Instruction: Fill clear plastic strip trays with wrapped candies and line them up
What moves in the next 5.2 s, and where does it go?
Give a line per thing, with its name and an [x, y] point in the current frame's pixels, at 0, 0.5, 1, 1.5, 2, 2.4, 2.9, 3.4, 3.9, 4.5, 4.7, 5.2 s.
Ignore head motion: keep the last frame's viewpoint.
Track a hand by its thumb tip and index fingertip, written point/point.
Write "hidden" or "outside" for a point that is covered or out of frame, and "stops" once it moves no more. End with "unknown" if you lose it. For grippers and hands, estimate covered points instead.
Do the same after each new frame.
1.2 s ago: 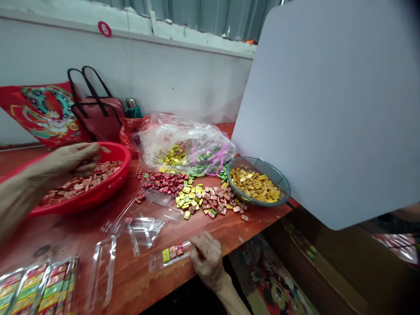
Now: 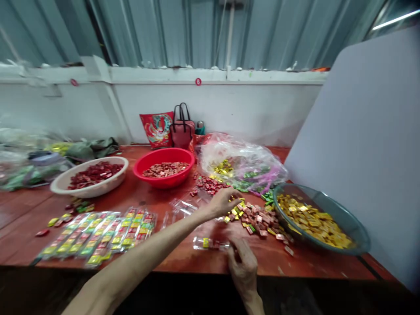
red plastic basin: [164, 167] [163, 166] [147, 156] stops
pink wrapped candy: [289, 250] [289, 250] [289, 250] [289, 250] [289, 250] [289, 250] [289, 250] [289, 250] [290, 251] [269, 246] stops
left hand: [239, 200]/[241, 198] [168, 178]/[176, 171] [158, 163]/[156, 158] [191, 224]/[195, 218] [203, 257]/[204, 249] [208, 256]/[207, 251] [209, 256]/[205, 242] [209, 257]/[204, 239] [210, 258]/[203, 238] [209, 258]/[202, 237] [208, 258]/[202, 237] [206, 259]/[202, 238]
right hand: [232, 247]/[228, 241] [231, 246]/[226, 241] [236, 245]/[232, 238] [234, 244]/[229, 238] [230, 246]/[225, 239] [233, 248]/[228, 239] [220, 251]/[217, 241] [254, 260]/[249, 251] [299, 259]/[298, 252] [279, 252]/[276, 248] [279, 253]/[275, 248] [312, 227]/[308, 214]

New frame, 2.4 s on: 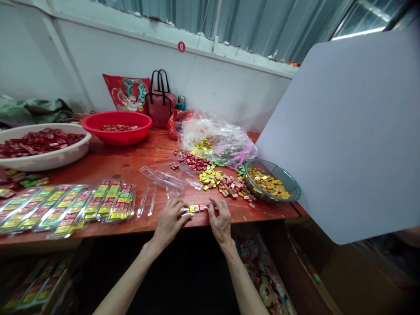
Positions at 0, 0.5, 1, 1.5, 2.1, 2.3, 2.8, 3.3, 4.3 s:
pink wrapped candy: [251, 205] [251, 205] [251, 205] [252, 205] [239, 204] stops
left hand: [191, 213]/[189, 209] [191, 212]/[188, 203] [192, 213]/[186, 201] [192, 214]/[186, 200] [191, 213]/[185, 200] [191, 214]/[185, 200] [188, 214]/[184, 201] [188, 213]/[186, 202] [191, 214]/[188, 204]
right hand: [212, 205]/[208, 199] [201, 208]/[198, 201] [228, 210]/[225, 204] [258, 208]/[258, 205] [245, 206]/[244, 204] [245, 206]/[243, 204] [269, 188]/[267, 180] [261, 189]/[262, 181] [261, 188]/[260, 183]

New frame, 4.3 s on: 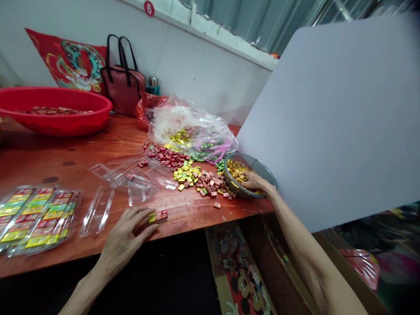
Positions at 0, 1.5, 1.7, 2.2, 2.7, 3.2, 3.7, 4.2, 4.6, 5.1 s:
handful of gold wrapped candies: hidden [241, 168] [250, 162] [206, 189] [194, 193] stops
gold wrapped candy: hidden hidden hidden hidden hidden [201, 211] [199, 209] [199, 215] [188, 216] [170, 214]
right hand: [242, 184]/[241, 179] [238, 170]/[238, 167] [244, 162]/[244, 162] [203, 191]/[202, 189] [188, 199]/[184, 193] [212, 191]/[207, 189] [200, 214]/[198, 211] [202, 219]/[197, 212] [190, 220]/[190, 218] [172, 218]/[172, 220]

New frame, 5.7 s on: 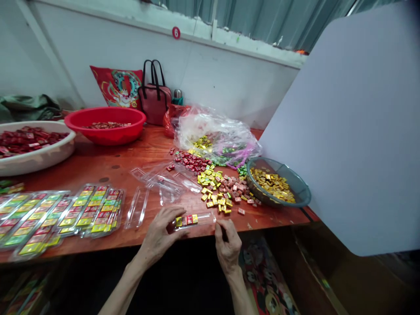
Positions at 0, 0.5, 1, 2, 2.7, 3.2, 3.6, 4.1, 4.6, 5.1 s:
pink wrapped candy: [241, 212] [241, 212] [241, 212] [244, 214] [200, 218] stops
right hand: [220, 227]/[216, 226] [220, 229]/[215, 227] [219, 230]/[214, 228] [241, 213]/[240, 213] [203, 216]/[200, 221] [201, 220]/[199, 218] [221, 201]/[218, 200] [211, 179]/[210, 181] [209, 179]/[207, 179] [208, 179]/[205, 178]

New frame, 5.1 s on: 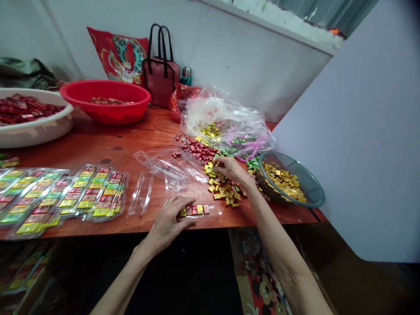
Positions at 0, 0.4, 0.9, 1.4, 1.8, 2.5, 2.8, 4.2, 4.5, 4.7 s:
green wrapped candy: [216, 160] [219, 196] [209, 206] [205, 209] [201, 216] [208, 220] [214, 214] [206, 209] stops
left hand: [195, 218]/[196, 200] [196, 217]/[197, 203] [196, 217]/[202, 206] [197, 218]/[200, 201] [199, 221]/[204, 209] [199, 230]/[202, 221] [195, 220]/[197, 208] [199, 216]/[202, 209] stops
right hand: [216, 169]/[214, 168] [220, 195]/[219, 193] [210, 204]/[210, 204] [209, 205]/[208, 206] [205, 212]/[203, 213] [210, 224]/[206, 216] [215, 216]/[214, 210] [211, 199]/[206, 200] [216, 156]/[214, 157] [210, 157]/[210, 157]

